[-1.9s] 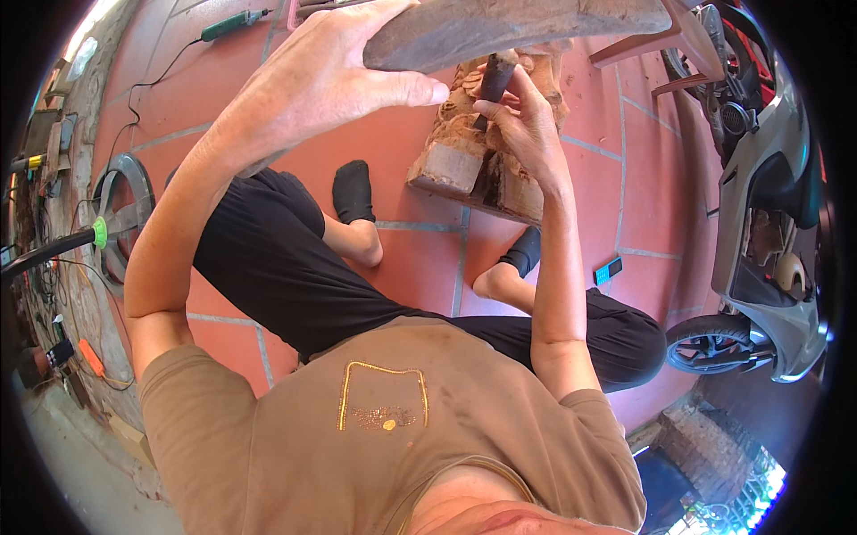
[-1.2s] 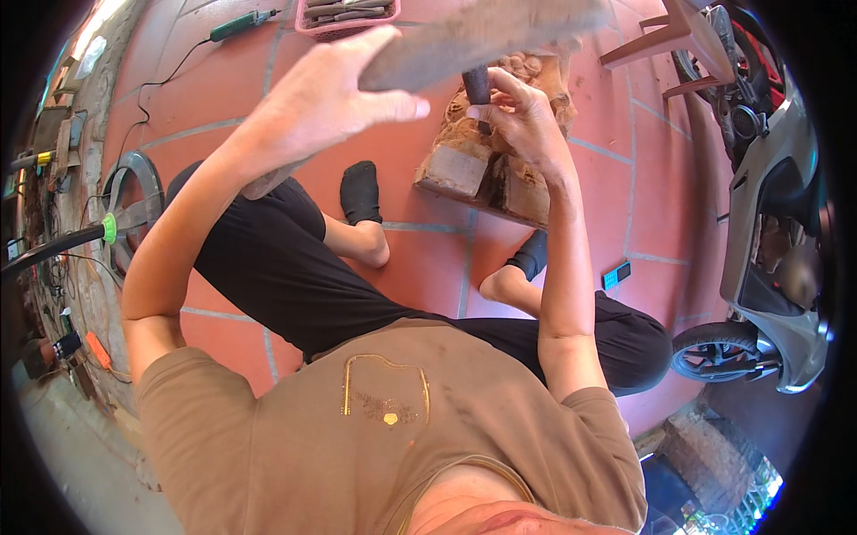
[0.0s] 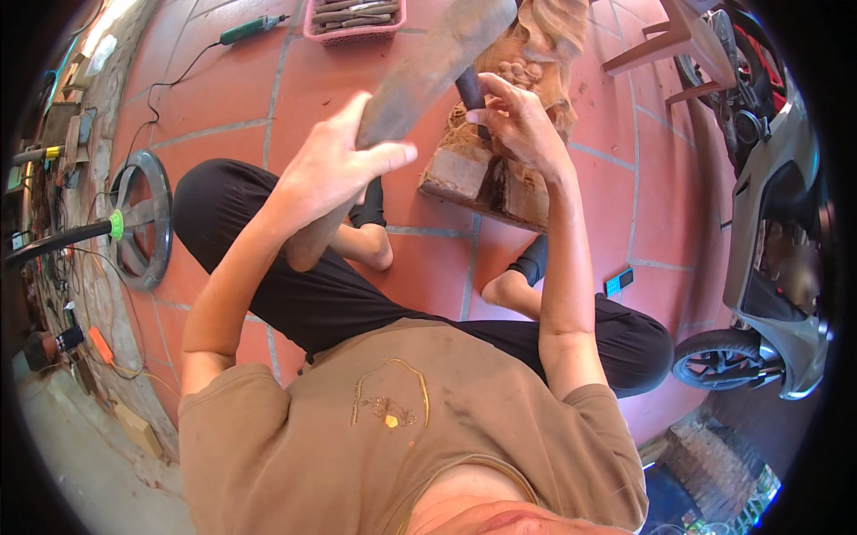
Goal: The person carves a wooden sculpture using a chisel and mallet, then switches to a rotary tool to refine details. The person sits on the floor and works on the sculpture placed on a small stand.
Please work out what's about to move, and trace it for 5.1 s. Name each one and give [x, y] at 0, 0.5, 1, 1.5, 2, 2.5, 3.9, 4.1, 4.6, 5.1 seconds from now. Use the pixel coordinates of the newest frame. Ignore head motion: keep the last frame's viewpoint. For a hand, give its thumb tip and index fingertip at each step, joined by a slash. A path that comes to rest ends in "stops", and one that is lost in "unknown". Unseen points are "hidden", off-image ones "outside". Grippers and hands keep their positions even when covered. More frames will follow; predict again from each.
long wooden mallet: [391, 114] [391, 115] [371, 110] [364, 104] [350, 104] [331, 105] [359, 107] [372, 112] [413, 120] [423, 130]
dark-handled chisel: [473, 96] [468, 99] [470, 91] [465, 88] [458, 88] [448, 87] [500, 90] [495, 99] [484, 108] [499, 116]
left hand: [410, 134]/[388, 116] [414, 149]/[393, 132] [401, 137]/[386, 121] [405, 127]/[384, 107] [391, 113]/[371, 102] [374, 107]/[357, 106] [394, 116]/[376, 118] [409, 131]/[388, 121] [419, 160]/[396, 115] [423, 172]/[402, 130]
right hand: [469, 114]/[471, 86] [465, 114]/[464, 84] [469, 111]/[470, 80] [461, 106]/[464, 77] [454, 104]/[460, 74] [451, 108]/[452, 79] [482, 107]/[493, 83] [477, 115]/[485, 91] [469, 120]/[477, 99] [469, 118]/[478, 100]

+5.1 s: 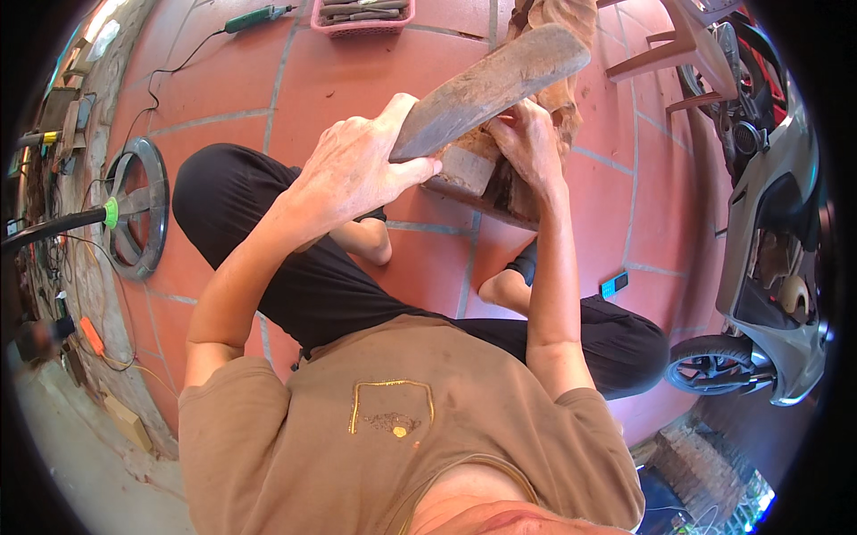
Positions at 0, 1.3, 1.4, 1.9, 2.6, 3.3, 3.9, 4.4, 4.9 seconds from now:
long wooden mallet: [433, 123] [427, 130] [427, 126] [406, 106] [387, 93] [427, 114] [418, 112] [394, 100] [396, 102]
dark-handled chisel: [506, 114] [503, 114] [499, 115] [484, 103] [499, 92] [487, 106] [492, 97] [543, 61] [534, 70]
left hand: [432, 165]/[411, 123] [427, 162]/[411, 119] [430, 163]/[414, 118] [427, 140]/[398, 100] [428, 117]/[402, 76] [437, 147]/[410, 101] [431, 151]/[406, 104] [425, 131]/[396, 90] [425, 133]/[403, 89]
right hand: [476, 114]/[486, 96] [477, 118]/[486, 100] [477, 119]/[487, 102] [468, 120]/[472, 95] [480, 110]/[483, 87] [467, 116]/[477, 94] [475, 111]/[483, 95] [517, 70]/[528, 47] [507, 80]/[516, 61]

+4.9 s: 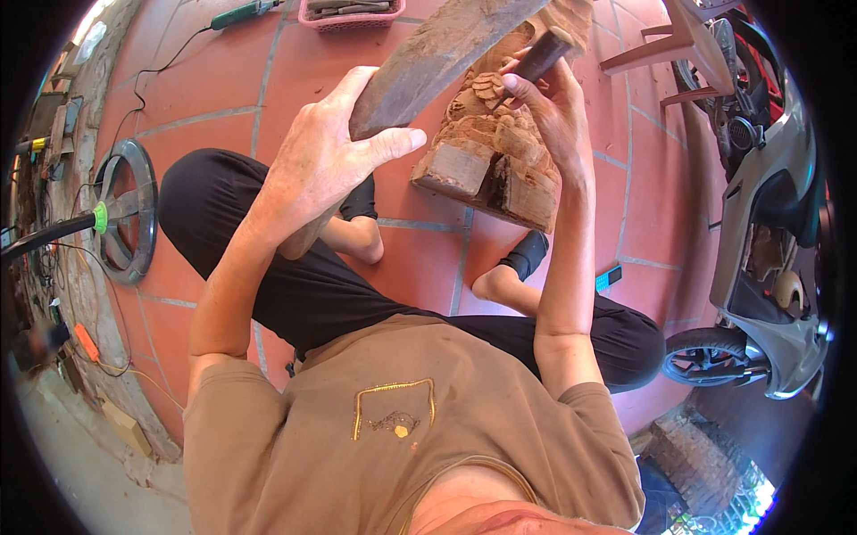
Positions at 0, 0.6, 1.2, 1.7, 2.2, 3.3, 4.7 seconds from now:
long wooden mallet: [388, 102] [399, 108] [424, 112] [368, 93] [375, 98] [357, 47] [422, 64]
dark-handled chisel: [532, 67] [495, 97] [495, 101] [564, 80] [519, 78] [417, 104] [588, 129]
left hand: [419, 134]/[395, 88] [430, 146]/[408, 89] [434, 158]/[405, 111] [413, 117]/[387, 89] [418, 124]/[391, 96] [374, 95]/[357, 85] [440, 81]/[428, 71]
right hand: [503, 77]/[512, 57] [481, 115]/[483, 89] [476, 114]/[481, 81] [545, 79]/[553, 64] [496, 90]/[507, 71] [408, 123]/[421, 92] [588, 124]/[591, 110]

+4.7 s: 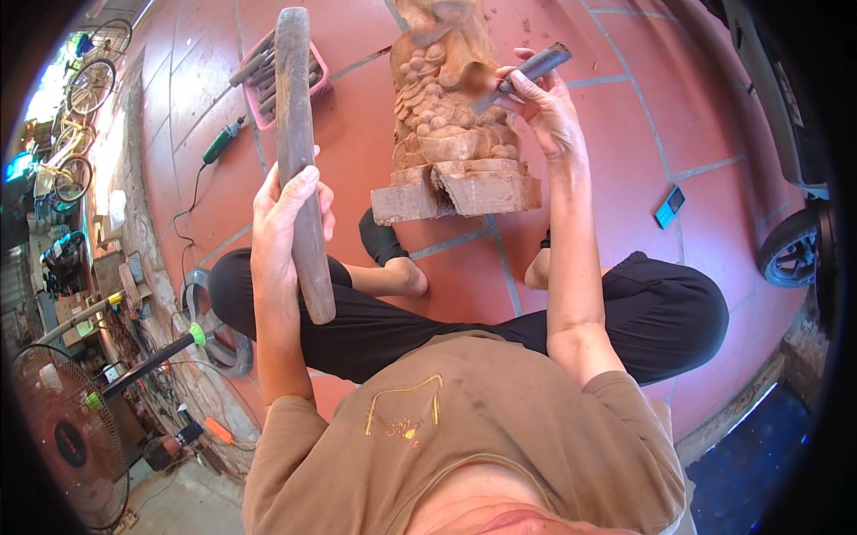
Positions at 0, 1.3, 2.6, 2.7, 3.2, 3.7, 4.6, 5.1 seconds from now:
long wooden mallet: [297, 158] [314, 144] [342, 151] [354, 157] [367, 159] [383, 168] [387, 166] [418, 105]
dark-handled chisel: [522, 75] [572, 92] [543, 83] [547, 87] [546, 90] [576, 98] [554, 85] [516, 70]
left hand: [309, 166]/[316, 150] [327, 158]/[330, 142] [359, 165]/[350, 167] [368, 173]/[360, 173] [383, 182]/[373, 177] [396, 192]/[385, 184] [402, 193]/[388, 183] [430, 151]/[407, 109]
right hand: [514, 72]/[515, 54] [553, 90]/[567, 79] [517, 83]/[533, 75] [531, 99]/[546, 88] [519, 86]/[536, 78] [568, 90]/[573, 87] [536, 89]/[551, 71] [503, 82]/[508, 60]

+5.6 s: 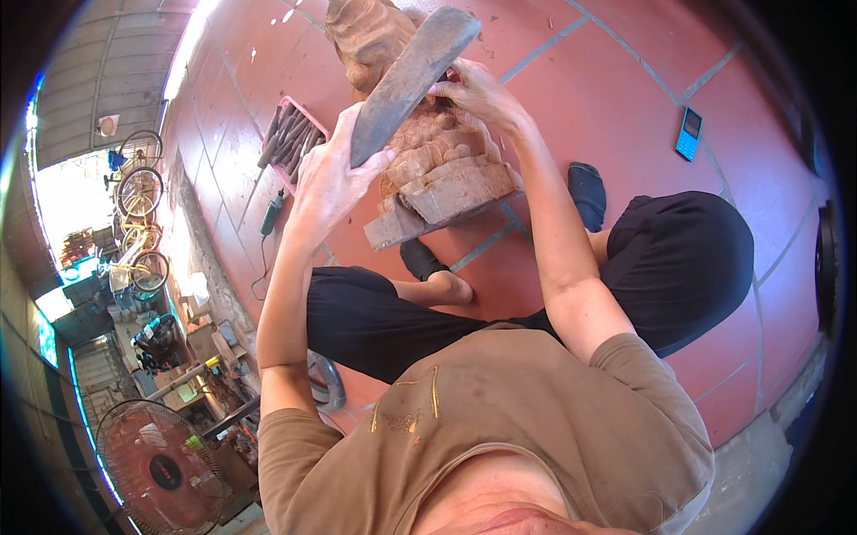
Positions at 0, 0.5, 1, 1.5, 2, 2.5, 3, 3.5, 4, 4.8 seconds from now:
long wooden mallet: [375, 127] [373, 121] [364, 114] [359, 117] [356, 85] [352, 75] [338, 105] [341, 91] [400, 80] [356, 81]
dark-handled chisel: [449, 78] [440, 77] [446, 69] [487, 62] [454, 68] [440, 71] [496, 70] [476, 65] [459, 78] [469, 77]
left hand: [389, 153]/[361, 107] [390, 144]/[364, 99] [391, 133]/[366, 96] [384, 136]/[363, 100] [394, 106]/[355, 61] [392, 83]/[356, 39] [370, 113]/[356, 83] [370, 106]/[358, 95] [415, 108]/[388, 68] [389, 93]/[368, 66]
right hand: [425, 90]/[426, 68] [427, 91]/[429, 59] [434, 79]/[440, 62] [478, 63]/[474, 58] [446, 80]/[447, 66] [432, 86]/[439, 53] [484, 68]/[487, 62] [461, 70]/[468, 62] [441, 85]/[452, 68] [455, 89]/[458, 78]

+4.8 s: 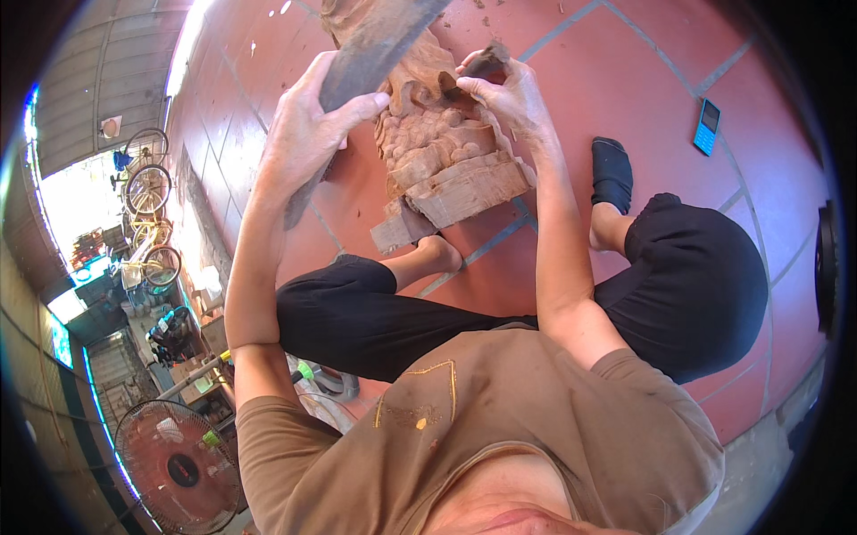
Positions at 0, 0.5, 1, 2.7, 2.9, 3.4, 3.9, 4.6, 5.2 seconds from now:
long wooden mallet: [351, 83] [334, 92] [350, 76] [321, 99] [321, 98] [345, 90] [390, 93] [379, 87] [342, 90]
dark-handled chisel: [475, 70] [473, 61] [484, 56] [471, 63] [492, 46] [471, 62] [466, 79] [459, 72] [485, 72]
left hand: [386, 95]/[363, 65] [364, 106]/[345, 79] [386, 94]/[363, 63] [347, 117]/[328, 90] [348, 115]/[330, 86] [367, 114]/[347, 77] [407, 126]/[375, 79] [404, 119]/[371, 84] [367, 115]/[344, 89]
right hand: [461, 82]/[463, 70] [456, 73]/[461, 58] [464, 66]/[470, 50] [458, 70]/[463, 57] [469, 54]/[474, 38] [455, 74]/[461, 61] [446, 83]/[452, 67] [449, 82]/[456, 74] [470, 83]/[472, 69]

